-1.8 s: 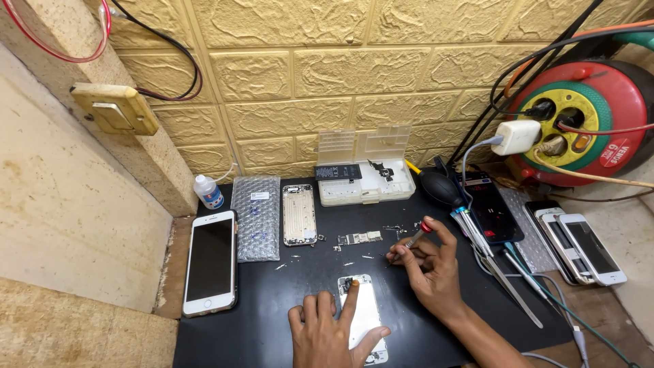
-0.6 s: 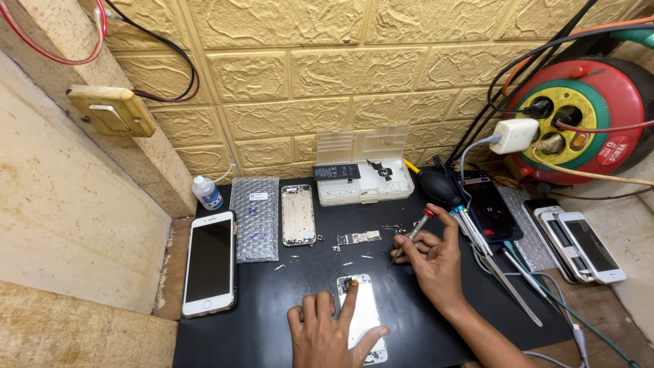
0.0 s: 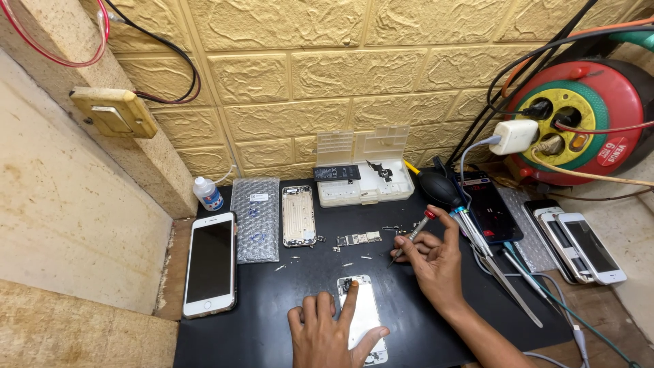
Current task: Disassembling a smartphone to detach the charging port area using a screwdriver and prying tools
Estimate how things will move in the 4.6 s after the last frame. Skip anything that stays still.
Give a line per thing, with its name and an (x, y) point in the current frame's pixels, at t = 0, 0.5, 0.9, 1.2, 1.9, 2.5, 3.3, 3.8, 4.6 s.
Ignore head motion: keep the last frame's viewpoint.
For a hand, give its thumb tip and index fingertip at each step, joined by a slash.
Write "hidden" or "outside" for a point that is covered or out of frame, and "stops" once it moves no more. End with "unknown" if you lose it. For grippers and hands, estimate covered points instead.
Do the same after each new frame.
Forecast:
red-capped precision screwdriver: (414, 234) (414, 238) (399, 247) (396, 250) (393, 252) (393, 250) (372, 269) (370, 278) (415, 238)
right hand: (399, 242)/(428, 207) (400, 247)/(428, 212) (384, 257)/(414, 221) (382, 259)/(410, 227) (378, 263)/(404, 232) (379, 260)/(405, 229) (367, 282)/(359, 276) (369, 286)/(364, 279) (411, 240)/(413, 233)

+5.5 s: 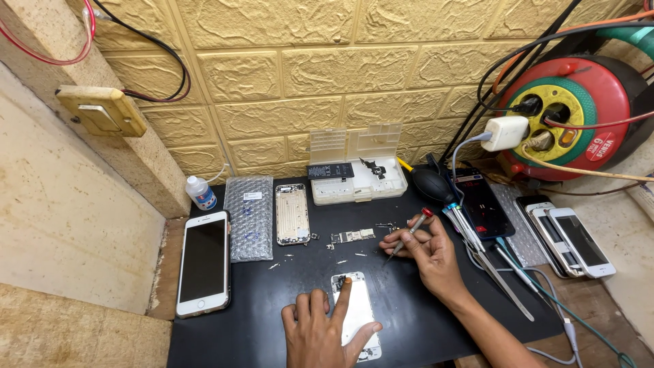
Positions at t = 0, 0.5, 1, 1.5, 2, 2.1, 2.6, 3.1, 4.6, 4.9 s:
red-capped precision screwdriver: (408, 235) (407, 236) (408, 237) (409, 237) (404, 239) (400, 240) (384, 248) (384, 248) (396, 239) (398, 238)
right hand: (405, 234)/(408, 230) (401, 238)/(408, 231) (401, 238)/(407, 232) (401, 239)/(408, 232) (397, 240)/(406, 234) (394, 243)/(401, 235) (376, 253)/(382, 245) (376, 253)/(382, 243) (384, 242)/(399, 237) (385, 242)/(399, 237)

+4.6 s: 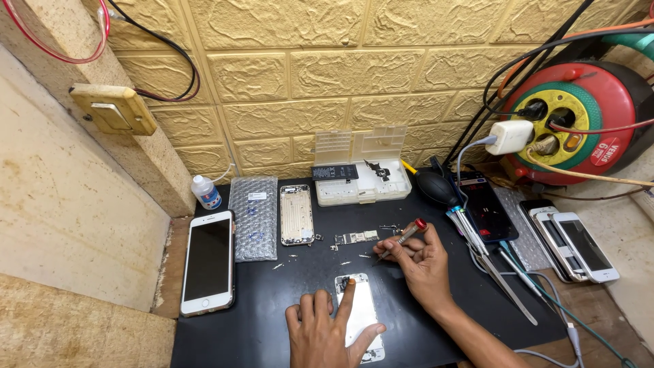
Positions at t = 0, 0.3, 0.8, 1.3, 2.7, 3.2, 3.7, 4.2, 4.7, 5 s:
red-capped precision screwdriver: (401, 240) (402, 240) (401, 241) (403, 241) (404, 239) (404, 239) (398, 249) (394, 251) stops
right hand: (388, 244)/(403, 239) (390, 243)/(404, 239) (389, 241)/(405, 239) (391, 241)/(406, 237) (392, 239)/(409, 236) (393, 238)/(409, 235) (383, 256)/(422, 214) (378, 262)/(401, 225) stops

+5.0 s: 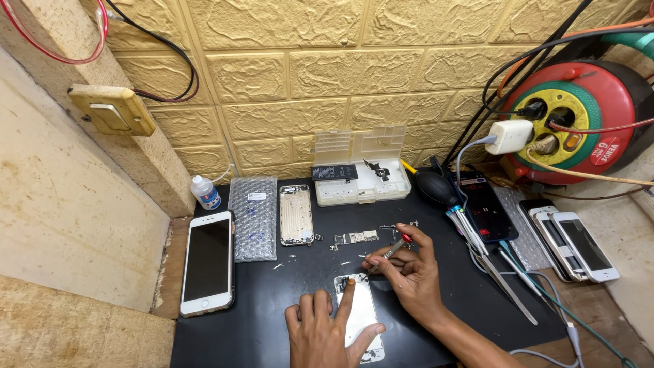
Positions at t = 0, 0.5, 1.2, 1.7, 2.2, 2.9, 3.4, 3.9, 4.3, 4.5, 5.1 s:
red-capped precision screwdriver: (389, 252) (383, 257) (371, 267) (372, 266) (377, 269) (388, 261) (378, 259) (381, 259) (376, 257) stops
right hand: (376, 263)/(396, 227) (375, 267)/(386, 233) (365, 274)/(367, 247) (366, 273)/(369, 243) (367, 278)/(375, 247) (376, 268)/(393, 235) (372, 269)/(379, 232) (372, 267)/(387, 232) (365, 266)/(382, 231) (366, 266)/(381, 232) (365, 266)/(376, 228)

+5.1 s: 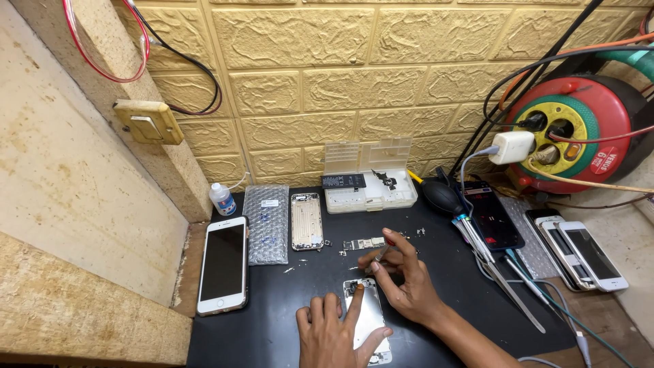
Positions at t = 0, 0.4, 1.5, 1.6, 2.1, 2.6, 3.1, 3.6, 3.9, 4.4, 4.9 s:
red-capped precision screwdriver: (382, 255) (377, 259) (509, 272) stops
white phone display assembly with metal backplate: (367, 321) (367, 321) (367, 321) (367, 321) (367, 321) (367, 321) (364, 317) (362, 319) (358, 316) (371, 275) (362, 227)
left hand: (391, 328)/(360, 285) (390, 327)/(359, 287) (341, 319)/(340, 297) (342, 319)/(339, 298) (343, 318)/(342, 298) (344, 319)/(343, 298) (337, 317)/(341, 294) (335, 317)/(337, 293) (331, 314)/(334, 292) (315, 313)/(321, 291) (321, 311)/(325, 293)
right hand: (374, 267)/(384, 231) (373, 270)/(382, 239) (517, 283)/(503, 270) (514, 285)/(502, 265) (520, 289)/(514, 276) (376, 351)/(389, 302) (348, 339)/(370, 285) (353, 342)/(368, 293) (354, 340)/(363, 302) (378, 301)/(379, 264) (373, 242)/(374, 221)

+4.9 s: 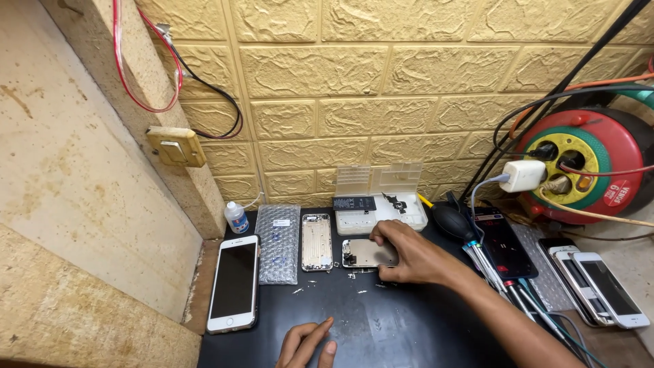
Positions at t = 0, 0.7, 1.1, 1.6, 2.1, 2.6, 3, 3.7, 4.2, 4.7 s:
left hand: (330, 339)/(334, 319) (381, 296)/(369, 274) (389, 289)/(366, 263) (385, 286)/(367, 275) (355, 280)/(367, 275) (364, 292)/(362, 281) (343, 313)/(340, 301) (347, 316)/(345, 305) stops
right hand: (384, 269)/(385, 248) (384, 264)/(388, 247) (385, 263)/(389, 250) (383, 263)/(391, 253) (391, 260)/(400, 245) (381, 268)/(392, 255) (382, 262)/(387, 261) (407, 265)/(409, 255) (417, 267)/(415, 262) (427, 254)/(420, 252)

